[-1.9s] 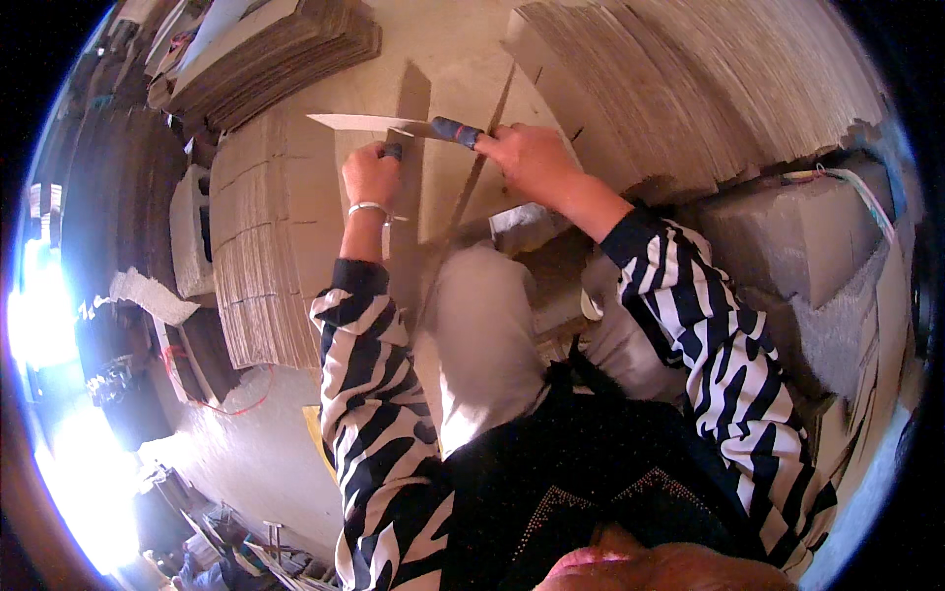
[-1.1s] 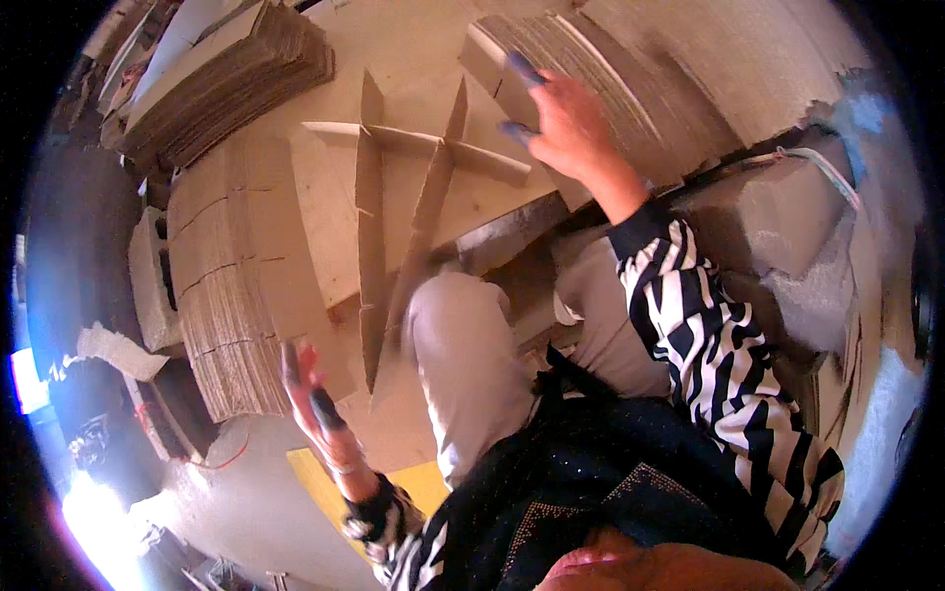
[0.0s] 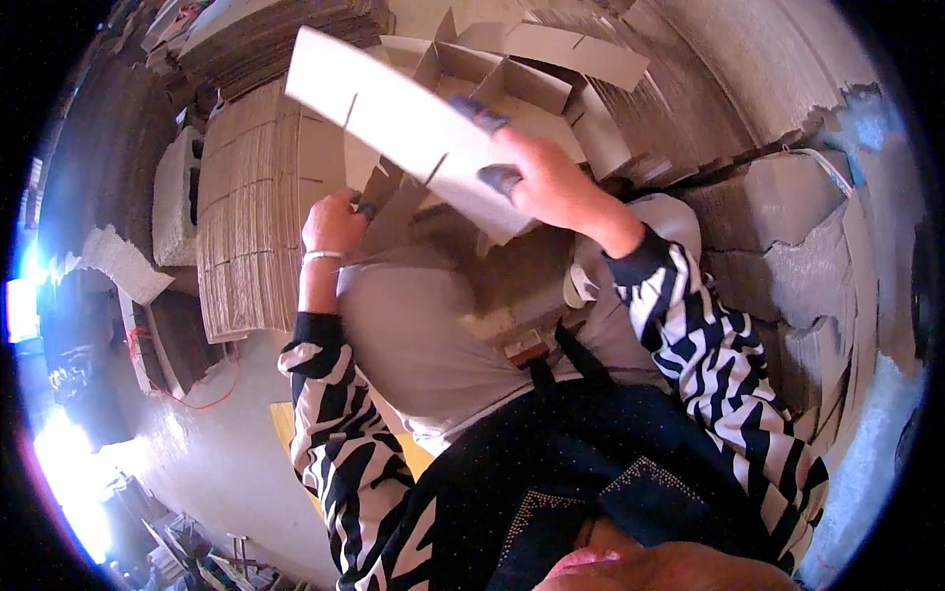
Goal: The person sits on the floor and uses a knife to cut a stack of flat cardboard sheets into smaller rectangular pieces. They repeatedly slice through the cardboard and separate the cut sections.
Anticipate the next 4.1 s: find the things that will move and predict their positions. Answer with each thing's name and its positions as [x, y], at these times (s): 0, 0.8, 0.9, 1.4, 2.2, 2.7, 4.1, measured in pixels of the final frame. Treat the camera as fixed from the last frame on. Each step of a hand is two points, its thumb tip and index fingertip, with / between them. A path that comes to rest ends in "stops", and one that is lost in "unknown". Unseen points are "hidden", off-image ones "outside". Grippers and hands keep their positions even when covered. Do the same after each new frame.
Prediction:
long slotted cardboard strip: [381, 185] [414, 99] [362, 168] [362, 168] [406, 112] [388, 128] [390, 136]
long slotted cardboard strip: [406, 204] [406, 204] [415, 194] [452, 181] [468, 149] stops
short slotted cardboard strip: [406, 130] [403, 161] [398, 163] [420, 171] [424, 184] stops
short slotted cardboard strip: [579, 53] [579, 53] [579, 53] [579, 53] [569, 49] [544, 29] [444, 117]
left hand: [362, 211]/[358, 202] [368, 188]/[358, 174] [391, 221]/[386, 210] [427, 220]/[423, 212] [368, 167]/[366, 126] [363, 175]/[356, 170] [371, 175]/[365, 170]
right hand: [491, 172]/[483, 134] [460, 164]/[433, 141] [452, 172]/[426, 149] [484, 186]/[448, 164] [582, 76]/[576, 45] [582, 44]/[576, 31] [501, 148]/[480, 133]

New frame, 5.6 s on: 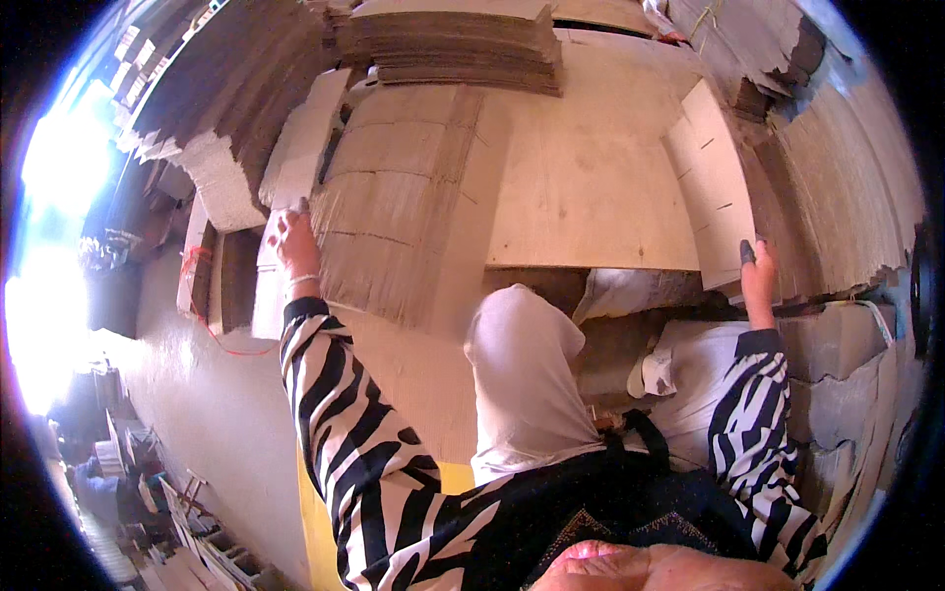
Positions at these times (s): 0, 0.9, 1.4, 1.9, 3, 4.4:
short slotted cardboard strip: [723, 170] [612, 157] [575, 157] [587, 176] [618, 173] [600, 156]
long slotted cardboard strip: hidden [508, 198] [635, 228] [659, 220] [666, 228] [666, 228]
long slotted cardboard strip: hidden hidden hidden hidden [466, 207] [565, 209]
left hand: [303, 232]/[304, 211] [481, 181]/[478, 168] [565, 216]/[561, 216] [588, 213]/[583, 208] [498, 194]/[489, 170] [536, 184]/[534, 174]
right hand: [744, 245]/[754, 235] [669, 232]/[661, 214] [636, 228]/[627, 215] [643, 248]/[632, 221] [663, 224]/[649, 203] [638, 188]/[630, 175]

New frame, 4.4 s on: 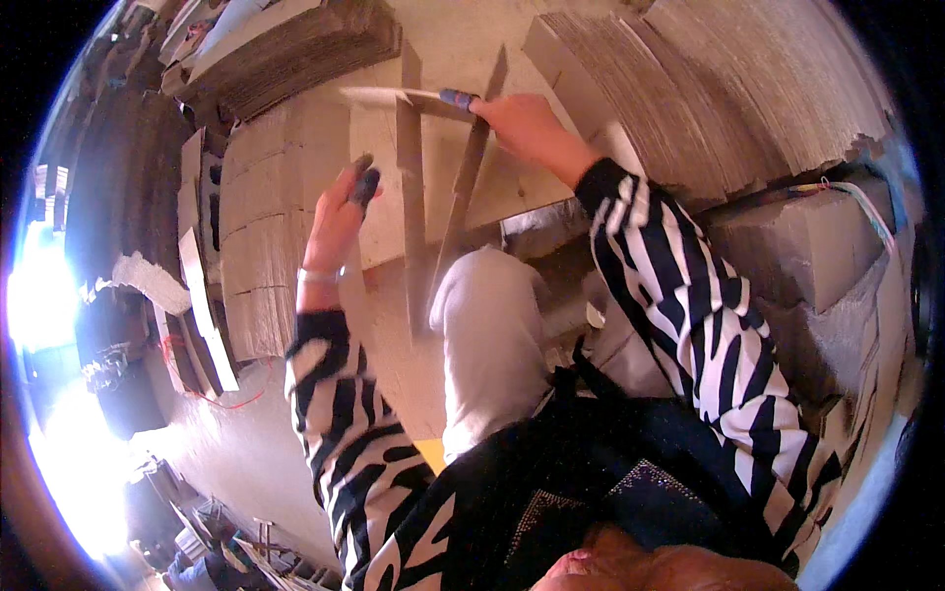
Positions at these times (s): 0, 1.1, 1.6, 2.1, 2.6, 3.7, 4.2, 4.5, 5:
short slotted cardboard strip: [440, 106] [452, 78] stops
long slotted cardboard strip: [462, 185] [462, 185] [462, 185] [454, 164] [450, 176] [469, 164] stops
long slotted cardboard strip: [412, 185] [387, 212] [384, 154] [384, 154] [384, 154] [403, 132] [407, 117] [396, 138] [397, 160]
short slotted cardboard strip: hidden [349, 213] [375, 175] [407, 181] [398, 185] [428, 197] [413, 231] stops
short slotted cardboard strip: hidden hidden hidden hidden hidden hidden [617, 82] [568, 24] [455, 106]
left hand: [367, 178]/[369, 164] [386, 245]/[371, 230] [396, 245]/[388, 230] [429, 234]/[427, 223] [427, 232]/[426, 223] [378, 188]/[375, 160] [388, 158]/[376, 152] [377, 176]/[372, 171] [383, 179]/[379, 176]
right hand: [491, 121]/[479, 112] [480, 169]/[459, 130] [480, 166]/[442, 136] [496, 190]/[463, 179] [520, 205]/[488, 191] [529, 192]/[511, 185] [638, 141]/[645, 111] [638, 87]/[635, 62] [554, 133]/[533, 102]

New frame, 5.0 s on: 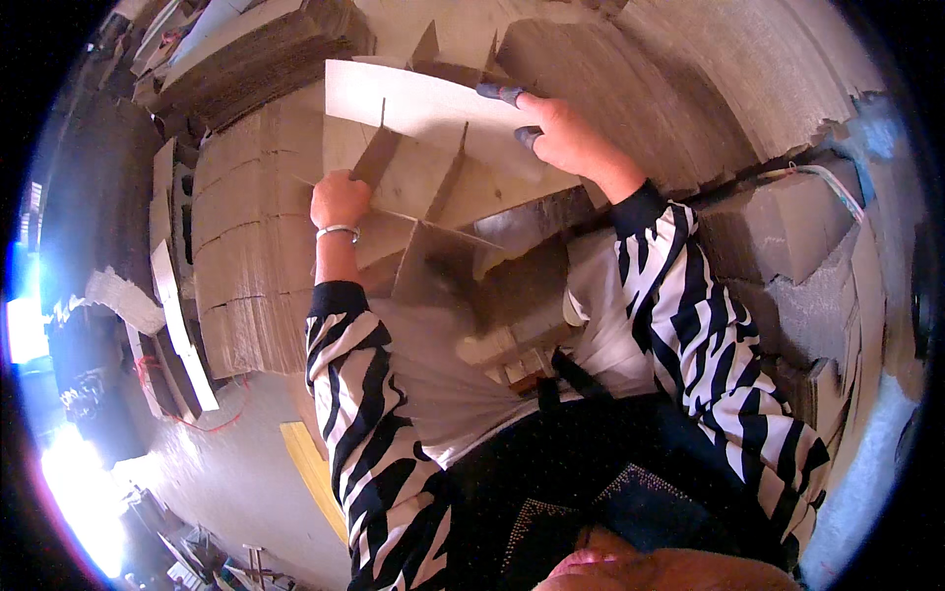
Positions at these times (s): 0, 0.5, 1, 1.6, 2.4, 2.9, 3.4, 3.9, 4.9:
long slotted cardboard strip: [446, 185] [446, 185] [468, 168] hidden hidden hidden hidden hidden hidden
long slotted cardboard strip: [369, 165] [364, 164] [416, 152] [126, 220] [166, 277] stops
short slotted cardboard strip: [396, 225] [396, 225] [440, 221] hidden hidden hidden hidden hidden hidden
short slotted cardboard strip: [428, 109] [410, 132] [438, 127] hidden hidden hidden hidden hidden hidden
short slotted cardboard strip: hidden hidden hidden [553, 96] [501, 105] [401, 93] [407, 118] [417, 147] [394, 140]
long slotted cardboard strip: hidden hidden hidden hidden [294, 221] [320, 200] [441, 192] [444, 189] [418, 219]
left hand: [355, 185]/[351, 182] [351, 186]/[344, 185] [415, 200]/[405, 178] [159, 297]/[136, 259] [281, 200]/[263, 196] [319, 194]/[319, 191] [429, 187]/[434, 185] [442, 196]/[439, 194] [363, 184]/[367, 180]
right hand: [525, 135]/[504, 105] [508, 171]/[484, 155] [487, 158]/[484, 154] [604, 145]/[605, 110] [570, 143]/[561, 121] [510, 150]/[490, 130] [493, 159]/[473, 146] [495, 172]/[478, 158] [467, 168]/[454, 160]

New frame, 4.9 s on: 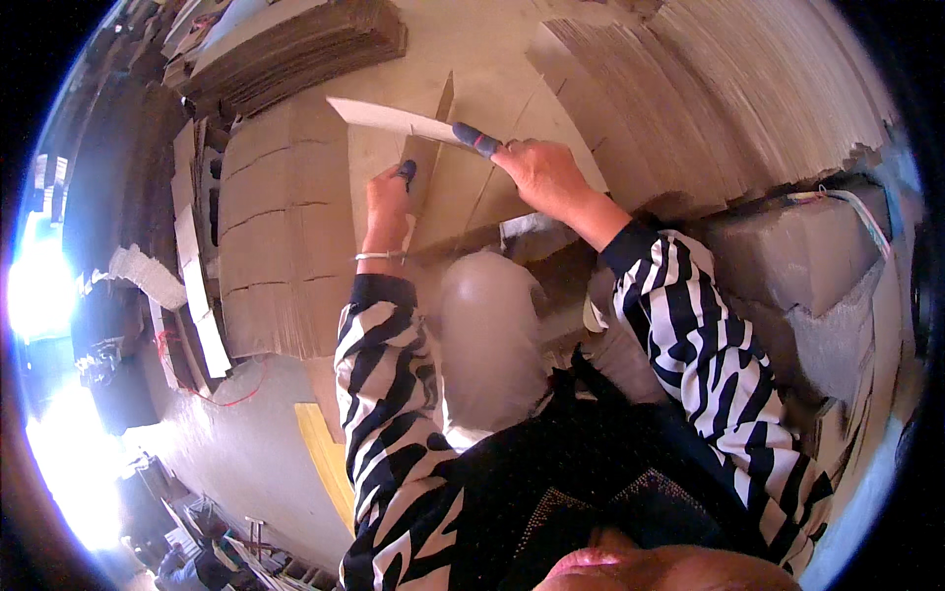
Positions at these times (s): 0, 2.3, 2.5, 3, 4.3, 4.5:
short slotted cardboard strip: [436, 130] [478, 67] stops
long slotted cardboard strip: [418, 177] [392, 189] [397, 191] [386, 178] [409, 124] [412, 132]
short slotted cardboard strip: hidden [408, 177] [423, 184] [414, 168] [423, 161] [423, 165]
left hand: [402, 170]/[407, 166] [377, 219]/[370, 204] [385, 215]/[379, 205] [419, 215]/[406, 198] [387, 178]/[374, 165] [392, 179]/[387, 171]
right hand: [508, 164]/[496, 154] [499, 143]/[496, 121] [499, 150]/[502, 137] [491, 139]/[477, 128] [524, 192]/[498, 177] [525, 192]/[496, 180]

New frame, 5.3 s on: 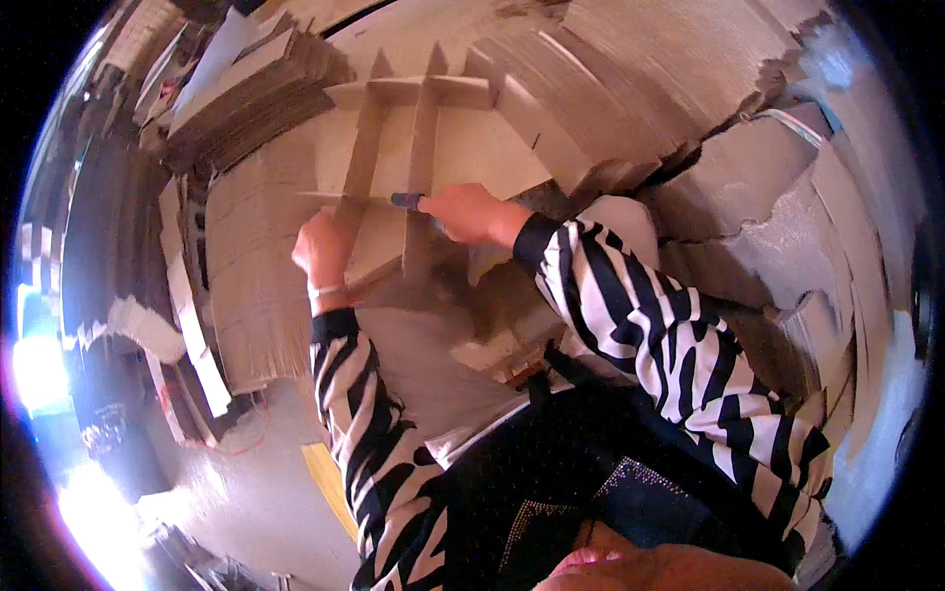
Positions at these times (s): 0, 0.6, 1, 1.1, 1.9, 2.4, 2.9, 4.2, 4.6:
long slotted cardboard strip: [359, 165] [356, 166] [367, 173] [367, 174] [367, 176] [358, 175] [367, 173] [189, 269] [196, 290]
short slotted cardboard strip: [381, 202] [381, 222] [381, 222] [381, 222] [381, 222] [381, 222] [381, 222] hidden hidden
short slotted cardboard strip: hidden [462, 50] [410, 114] [404, 117] [407, 145] [394, 154] [417, 149] hidden hidden
short slotted cardboard strip: hidden hidden hidden hidden hidden hidden hidden [536, 55] [458, 126]
left hand: [340, 221]/[332, 215] [351, 198]/[345, 193] [353, 200]/[351, 190] [352, 203]/[349, 193] [360, 198]/[348, 174] [351, 188]/[348, 154] [336, 211]/[330, 215] [205, 295]/[197, 286] [301, 205]/[279, 203]
right hand: [453, 216]/[438, 201] [534, 93]/[525, 73] [476, 113]/[466, 95] [476, 120]/[461, 104] [492, 172]/[468, 155] [473, 167]/[448, 159] [484, 118]/[481, 114] [597, 109]/[602, 98] [519, 157]/[502, 139]

